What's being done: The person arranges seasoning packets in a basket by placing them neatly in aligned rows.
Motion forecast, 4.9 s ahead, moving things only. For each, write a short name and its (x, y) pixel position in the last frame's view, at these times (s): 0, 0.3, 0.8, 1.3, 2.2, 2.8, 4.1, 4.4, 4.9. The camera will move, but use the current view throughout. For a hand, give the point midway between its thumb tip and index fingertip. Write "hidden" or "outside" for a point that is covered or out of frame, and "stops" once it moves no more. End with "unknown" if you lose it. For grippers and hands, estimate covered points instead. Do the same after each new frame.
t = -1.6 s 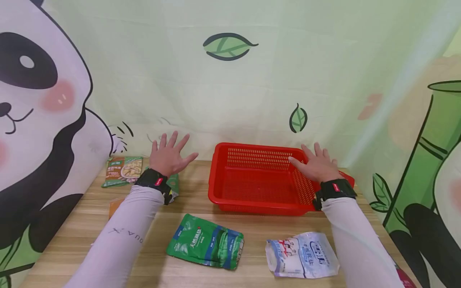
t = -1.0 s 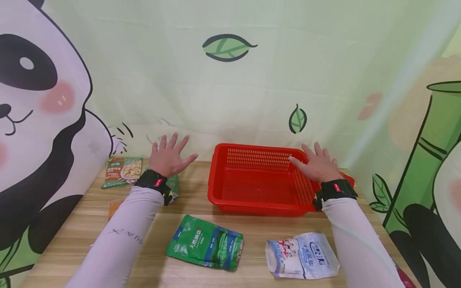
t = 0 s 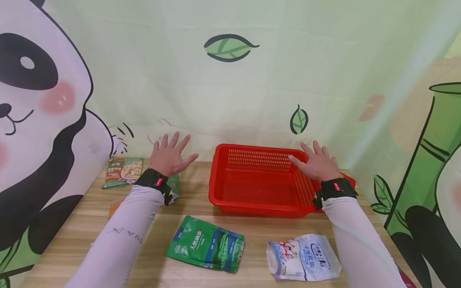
red plastic basket: (262, 183) (262, 183) (262, 183) (262, 183) (262, 183) (262, 183) (255, 183) (252, 183) (244, 183)

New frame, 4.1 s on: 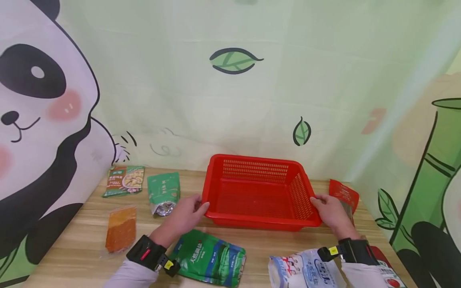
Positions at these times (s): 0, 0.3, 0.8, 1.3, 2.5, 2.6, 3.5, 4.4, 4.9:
red plastic basket: (258, 194) (254, 193) (246, 193) stops
left hand: (208, 200) (204, 200) (195, 197) (192, 195) (193, 197) (192, 197) (209, 198) (221, 213) (221, 214)
right hand: (302, 193) (297, 192) (290, 191) (287, 191) (287, 191) (287, 192) (295, 189) (299, 189) (301, 190)

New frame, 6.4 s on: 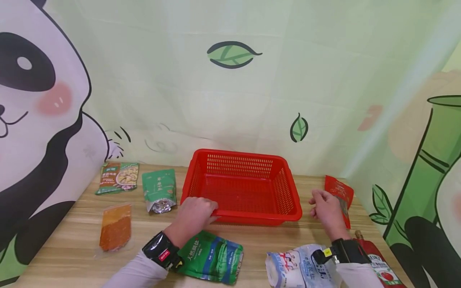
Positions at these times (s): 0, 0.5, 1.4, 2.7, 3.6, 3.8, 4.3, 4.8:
right hand: (304, 187) (318, 185) (330, 192) (324, 200) (324, 200) (324, 200) (325, 200) (321, 197)

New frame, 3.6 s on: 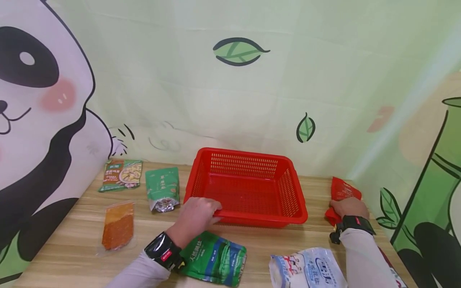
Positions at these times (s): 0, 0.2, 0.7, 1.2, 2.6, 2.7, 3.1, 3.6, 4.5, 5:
red dried chili packet: (344, 202) (344, 202) (343, 202) (339, 197) (326, 181) (324, 179) (318, 176) (306, 176) (287, 179) (281, 181)
right hand: (329, 202) (329, 202) (331, 202) (327, 199) (316, 185) (315, 184) (309, 182) (298, 181) (280, 184) (274, 183)

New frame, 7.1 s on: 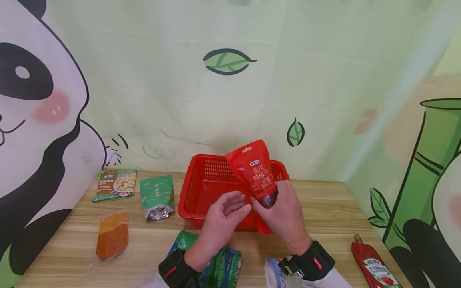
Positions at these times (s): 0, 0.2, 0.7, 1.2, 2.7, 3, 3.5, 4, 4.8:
red dried chili packet: (259, 185) (258, 186) (252, 187) (247, 187) (240, 191) (240, 195) (250, 208) stops
left hand: (242, 194) (246, 193) (251, 186) (250, 185) (242, 186) (241, 190) (249, 206) stops
right hand: (255, 189) (254, 190) (250, 192) (247, 193) (243, 197) (248, 189) stops

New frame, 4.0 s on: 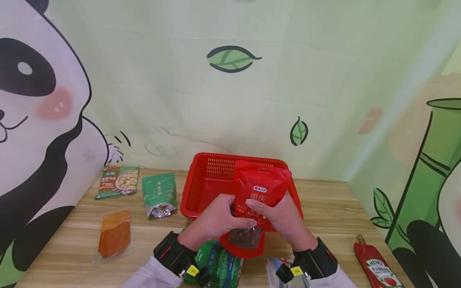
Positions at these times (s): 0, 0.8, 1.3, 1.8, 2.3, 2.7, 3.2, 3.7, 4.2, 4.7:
red dried chili packet: (254, 210) (256, 210) (256, 209) (255, 207) (254, 205) (254, 200) (274, 173) (279, 172) stops
left hand: (252, 206) (253, 207) (252, 208) (250, 206) (249, 205) (242, 206) (224, 215) (220, 219) (221, 214) (219, 214)

